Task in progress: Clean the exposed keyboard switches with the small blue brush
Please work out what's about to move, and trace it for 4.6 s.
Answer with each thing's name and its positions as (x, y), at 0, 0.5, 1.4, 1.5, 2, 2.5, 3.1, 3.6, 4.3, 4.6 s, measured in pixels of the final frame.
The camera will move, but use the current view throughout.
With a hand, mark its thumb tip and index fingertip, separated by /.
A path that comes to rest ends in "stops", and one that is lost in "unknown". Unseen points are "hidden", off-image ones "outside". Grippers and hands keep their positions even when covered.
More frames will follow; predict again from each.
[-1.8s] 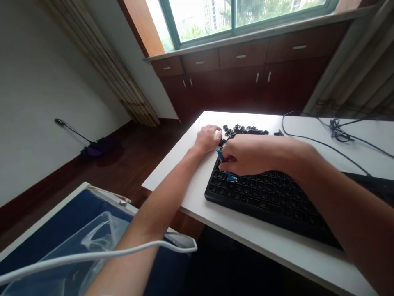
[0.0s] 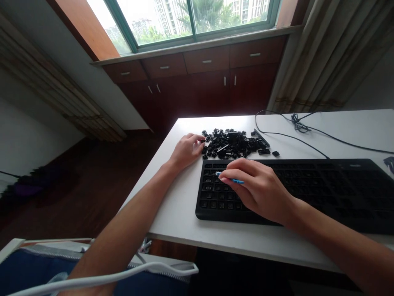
small blue brush: (229, 178) (236, 174) (233, 176) (231, 176) (231, 178) (236, 173) (230, 180) (235, 173) (226, 184) (227, 184)
left hand: (204, 144)/(206, 139) (205, 141)/(206, 139) (211, 147)/(213, 144) stops
right hand: (228, 183)/(222, 182) (233, 175)/(228, 180) (230, 177)/(227, 179) (230, 181)/(224, 178) (228, 178)/(223, 184) (234, 175)/(227, 180) (229, 184)/(217, 181) (233, 177)/(224, 176) (222, 191)/(221, 196) (222, 189)/(227, 199)

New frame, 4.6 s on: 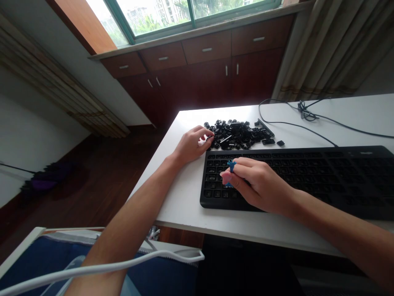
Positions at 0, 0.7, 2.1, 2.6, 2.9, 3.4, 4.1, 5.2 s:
small blue brush: (230, 173) (236, 175) (237, 166) (239, 165) (239, 166) (236, 173) (235, 171) (239, 169)
left hand: (212, 140)/(214, 137) (212, 139)/(214, 136) (214, 138)/(210, 134) (209, 134)/(209, 129) (208, 133)/(210, 128) (206, 133)/(208, 128) (207, 136)/(208, 133) (208, 135)/(202, 130)
right hand: (225, 177)/(231, 188) (227, 175)/(219, 171) (231, 169)/(233, 175) (233, 164)/(230, 172) (234, 169)/(224, 164) (231, 172)/(230, 181) (230, 171)/(228, 179) (234, 171)/(226, 172)

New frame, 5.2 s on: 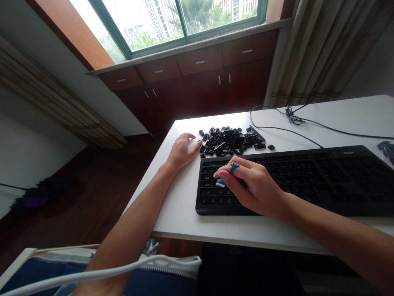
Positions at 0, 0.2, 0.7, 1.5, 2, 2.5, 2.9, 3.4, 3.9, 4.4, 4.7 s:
small blue brush: (228, 175) (229, 178) (226, 182) (228, 183) (227, 184) (222, 173) (223, 167) (227, 180) (223, 186) (226, 184) (225, 179)
left hand: (201, 143)/(196, 138) (200, 140)/(193, 145) (207, 148)/(194, 158) stops
right hand: (223, 178)/(216, 179) (223, 177)/(220, 185) (221, 182)/(222, 193) (223, 187)/(223, 195) (219, 188)/(217, 189) (222, 180)/(216, 176) (227, 172)/(219, 166) (226, 174)/(223, 181) (219, 184)/(231, 194) (223, 182)/(223, 189) (220, 186)/(221, 188)

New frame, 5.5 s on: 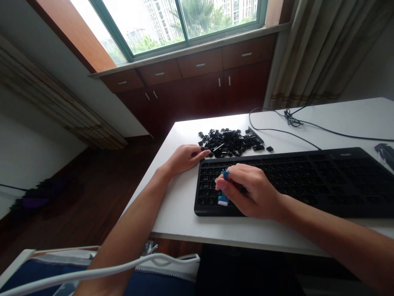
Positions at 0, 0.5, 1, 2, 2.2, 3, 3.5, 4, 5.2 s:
small blue brush: (224, 187) (224, 183) (225, 192) (221, 192) (221, 183) (229, 191) (231, 190) (238, 190) (231, 180)
right hand: (220, 185)/(225, 194) (219, 190)/(213, 188) (220, 190)/(228, 201) (218, 192)/(235, 200) (219, 191)/(241, 199) (220, 189)/(242, 197) (221, 188)/(243, 195) (224, 180)/(236, 194) (222, 186)/(232, 196)

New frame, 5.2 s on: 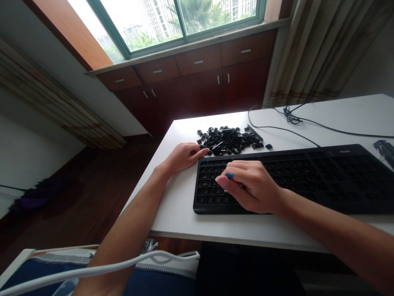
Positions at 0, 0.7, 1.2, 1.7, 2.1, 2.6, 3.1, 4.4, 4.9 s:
small blue brush: (229, 178) (229, 186) (232, 182) (229, 168) (229, 174) (230, 175) (231, 174) (227, 168) (219, 168)
right hand: (220, 183)/(231, 193) (219, 178)/(229, 197) (223, 166)/(229, 186) (221, 169)/(224, 176) (221, 167)/(224, 176) (223, 164)/(227, 179) (223, 165)/(226, 180) (218, 167)/(215, 159) (220, 168)/(217, 169)

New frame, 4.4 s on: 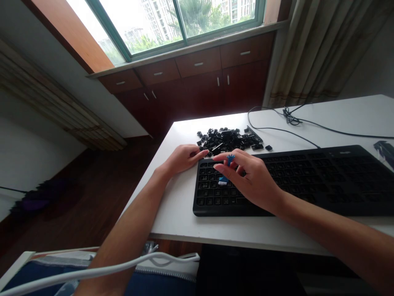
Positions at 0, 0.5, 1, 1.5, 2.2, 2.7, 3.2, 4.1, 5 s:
small blue brush: (227, 169) (219, 169) (221, 168) (218, 170) (217, 171) (217, 171) (216, 172) (216, 171) (219, 170)
right hand: (218, 169)/(215, 161) (220, 169)/(216, 171) (219, 164)/(215, 159) (219, 168)/(213, 165) (218, 171)/(212, 170) (219, 170)/(211, 170) (216, 174)/(210, 171) (216, 174)/(211, 169) (219, 173)/(213, 169)

